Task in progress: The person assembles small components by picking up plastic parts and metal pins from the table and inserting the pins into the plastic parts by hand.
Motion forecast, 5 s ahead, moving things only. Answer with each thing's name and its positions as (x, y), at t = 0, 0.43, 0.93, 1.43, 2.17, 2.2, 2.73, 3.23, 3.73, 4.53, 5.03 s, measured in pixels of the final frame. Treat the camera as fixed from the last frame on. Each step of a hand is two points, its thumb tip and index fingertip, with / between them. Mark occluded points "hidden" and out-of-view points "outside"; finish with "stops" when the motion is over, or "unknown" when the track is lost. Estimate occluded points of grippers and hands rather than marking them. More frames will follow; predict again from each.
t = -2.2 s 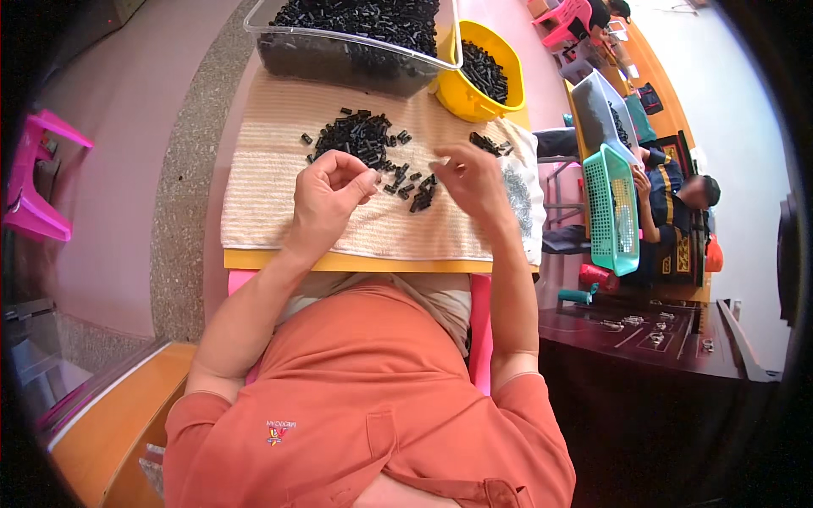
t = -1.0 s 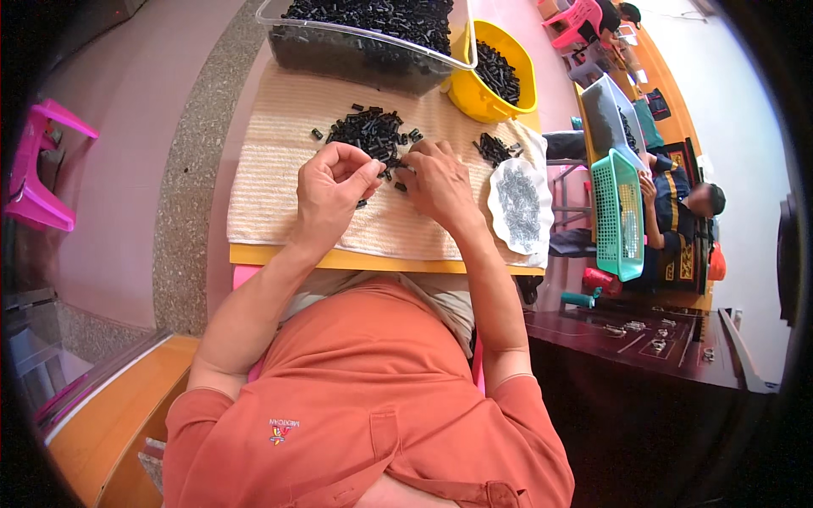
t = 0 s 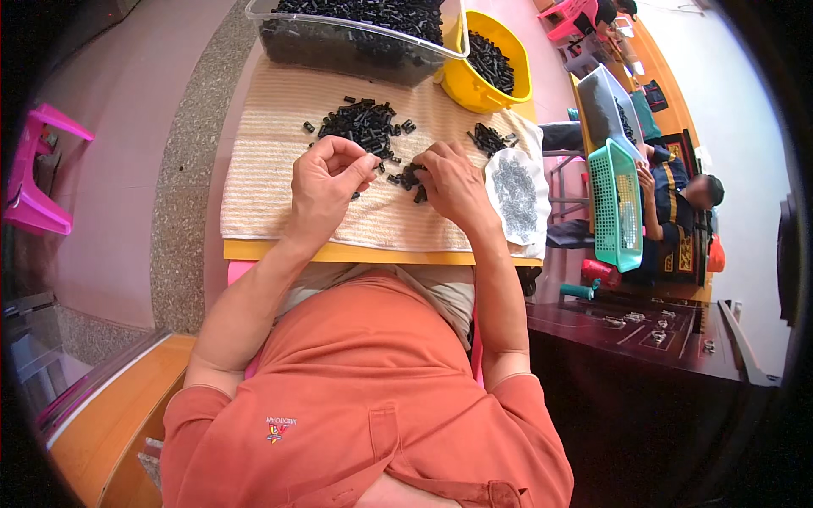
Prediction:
bunch of thin metal pins: (377, 159) (379, 160) (384, 164) (396, 183) (402, 199) (402, 199) (405, 201) (407, 199) (402, 195) stops
small black plastic part: hidden (415, 170) (417, 167) (400, 184) (400, 203) (400, 203) (402, 203) hidden hidden hidden hidden
left hand: (373, 158)/(365, 159) (372, 159)/(367, 158) (379, 163)/(371, 163) (392, 182)/(393, 181) (397, 199)/(392, 190) (398, 200)/(392, 191) (402, 203)/(395, 193) (400, 202)/(400, 191) (398, 197)/(398, 191) stops
right hand: (426, 174)/(422, 163) (422, 177)/(419, 167) (423, 168)/(425, 161) (397, 193)/(406, 183) (393, 217)/(398, 199) (393, 218)/(398, 200) (394, 218)/(401, 196) (453, 208)/(460, 192) (510, 211)/(513, 200) (503, 199)/(505, 198) (508, 199)/(508, 194)

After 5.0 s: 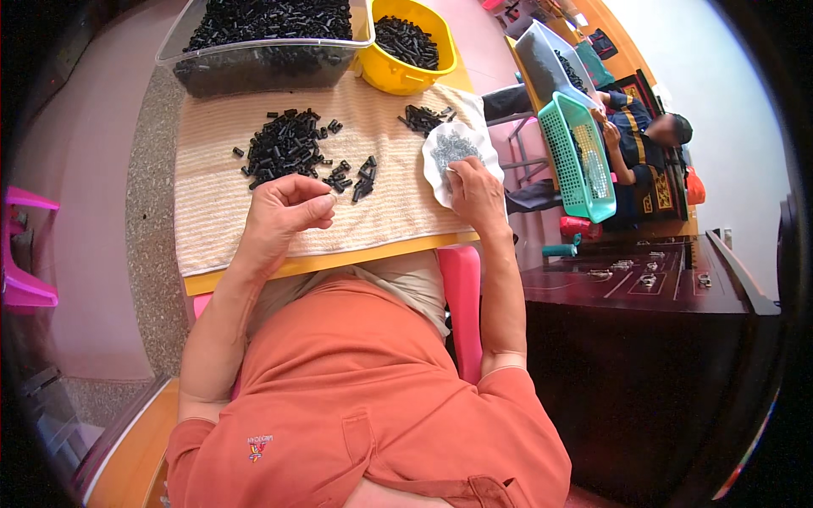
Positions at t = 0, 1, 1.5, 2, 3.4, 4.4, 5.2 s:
bunch of thin metal pins: (334, 196) (334, 197) (335, 197) hidden (343, 200) (349, 207) (345, 201)
thin metal pin: hidden hidden (470, 176) (469, 175) (348, 197) (352, 207) (347, 202)
right hand: (455, 174)/(454, 169) (465, 179)/(471, 179) (471, 178)/(473, 174) (472, 178)/(473, 171) (355, 207)/(348, 202) (359, 209)/(352, 202) (355, 215)/(354, 207)

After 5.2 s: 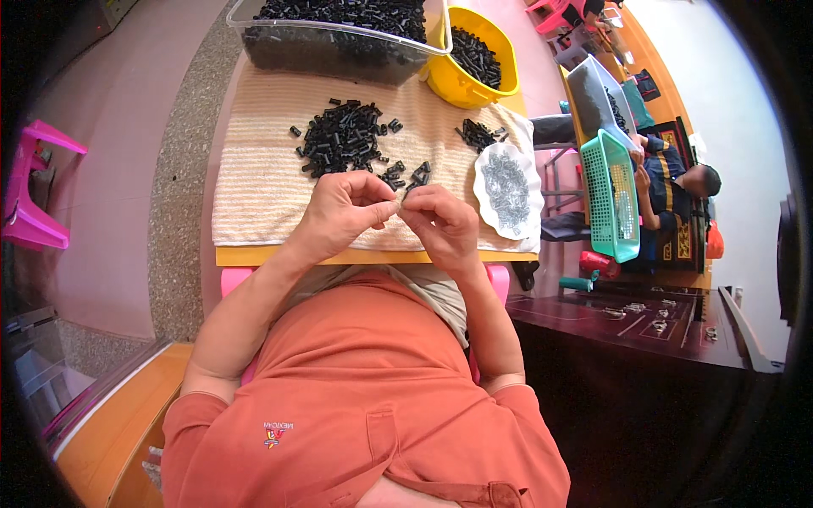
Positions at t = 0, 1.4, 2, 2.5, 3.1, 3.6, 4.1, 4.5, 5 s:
bunch of thin metal pins: (399, 201) (401, 205) (386, 188) (389, 188) (401, 194) (400, 209) (402, 227) (402, 225) (397, 200)
small black plastic part: hidden hidden (428, 153) (393, 188) (411, 195) (404, 207) (406, 223) (403, 222) (433, 193)
left hand: (395, 206)/(394, 202) (395, 209)/(393, 203) (382, 191)/(380, 187) (387, 192)/(386, 187) (394, 200)/(399, 192) (398, 212)/(397, 203) (401, 231)/(398, 218) (401, 227)/(396, 215) (394, 204)/(387, 193)
right hand: (405, 216)/(406, 208) (412, 205)/(401, 208) (429, 156)/(428, 151) (396, 202)/(391, 186) (417, 200)/(415, 191) (411, 211)/(411, 204) (413, 228)/(413, 219) (413, 232)/(405, 218) (431, 204)/(431, 186)

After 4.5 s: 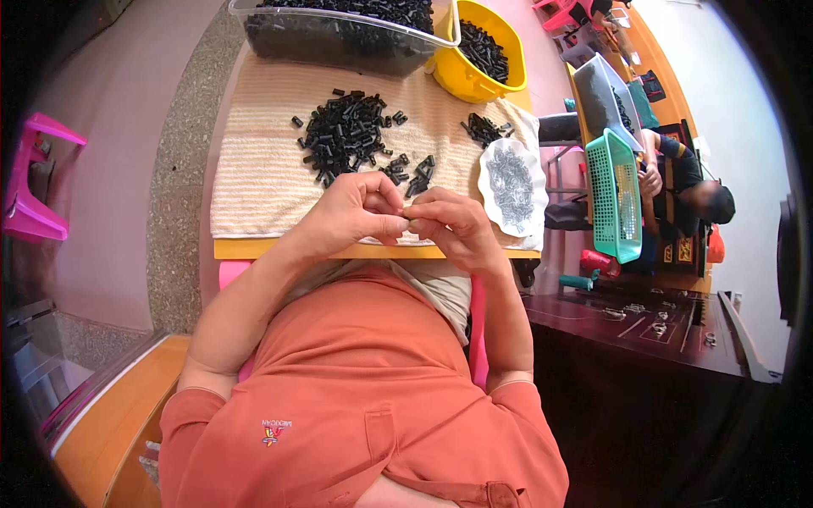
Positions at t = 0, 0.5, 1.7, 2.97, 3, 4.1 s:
bunch of thin metal pins: (404, 220) (400, 194) hidden (385, 175) (384, 175) (392, 213)
small black plastic part: (405, 217) (437, 188) hidden hidden hidden hidden
small black plastic part: hidden hidden hidden (393, 171) (392, 171) (393, 209)
left hand: (403, 222)/(399, 210) (397, 198)/(390, 186) unknown
right hand: (415, 227)/(407, 213) (435, 198)/(435, 180) (390, 159)/(397, 158) (402, 171)/(396, 163) (402, 172)/(396, 164) (397, 208)/(394, 209)

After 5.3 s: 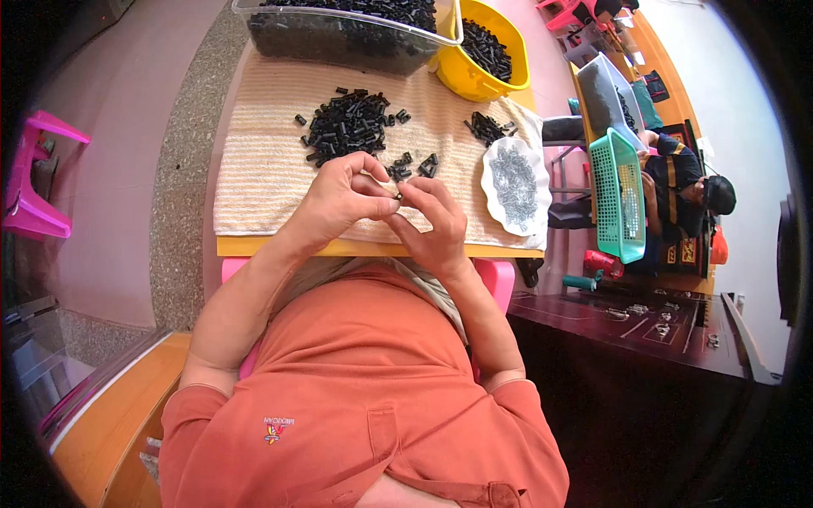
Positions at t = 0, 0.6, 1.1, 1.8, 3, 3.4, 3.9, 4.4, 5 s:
bunch of thin metal pins: (395, 201) (393, 203) (400, 193) (388, 171) (390, 171) (396, 189) stops
small black plastic part: (399, 197) (393, 199) (406, 194) (497, 78) hidden hidden hidden hidden hidden
small black plastic part: hidden hidden hidden hidden (418, 163) (398, 193) stops
left hand: (393, 204)/(385, 183) (392, 206)/(385, 185) (398, 198)/(390, 185) (381, 170)/(375, 168) (384, 174)/(377, 169) (395, 189)/(389, 182) stops
right hand: (390, 213)/(401, 186) (387, 214)/(399, 193) (399, 205)/(411, 183) (494, 87)/(504, 72) (421, 170)/(420, 159) (398, 201)/(401, 188) stops

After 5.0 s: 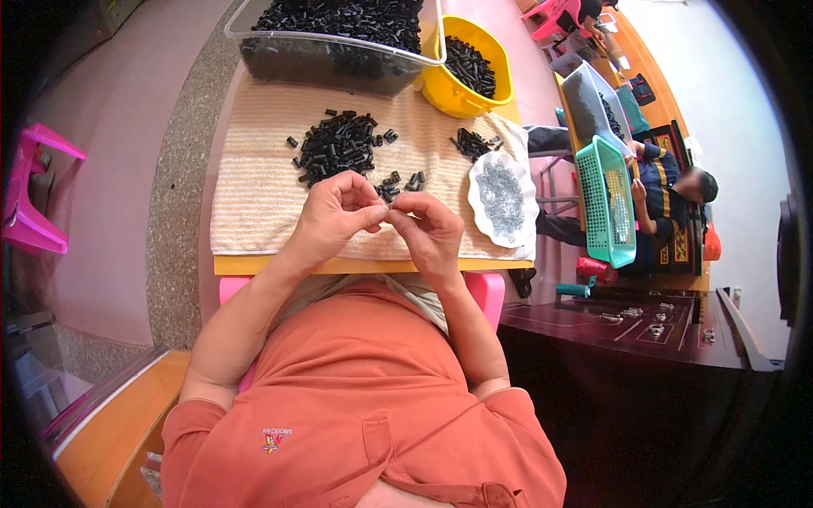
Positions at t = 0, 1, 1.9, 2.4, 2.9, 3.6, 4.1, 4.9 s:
bunch of thin metal pins: (385, 207) (389, 205) (375, 204) (371, 209) (371, 219) (385, 228) (385, 230) (371, 221)
left hand: (383, 208)/(376, 201) (386, 207)/(380, 201) (372, 205)/(370, 200) (371, 213)/(370, 197) (370, 220)/(368, 205) (381, 235)/(383, 227) (379, 238)/(381, 230) (369, 220)/(362, 219)
right hand: (391, 216)/(395, 206) (395, 213)/(402, 204) (388, 216)/(394, 207) (383, 221)/(389, 213) (381, 229)/(385, 222) (388, 220)/(393, 218) (387, 226)/(396, 224) (381, 232)/(386, 229)

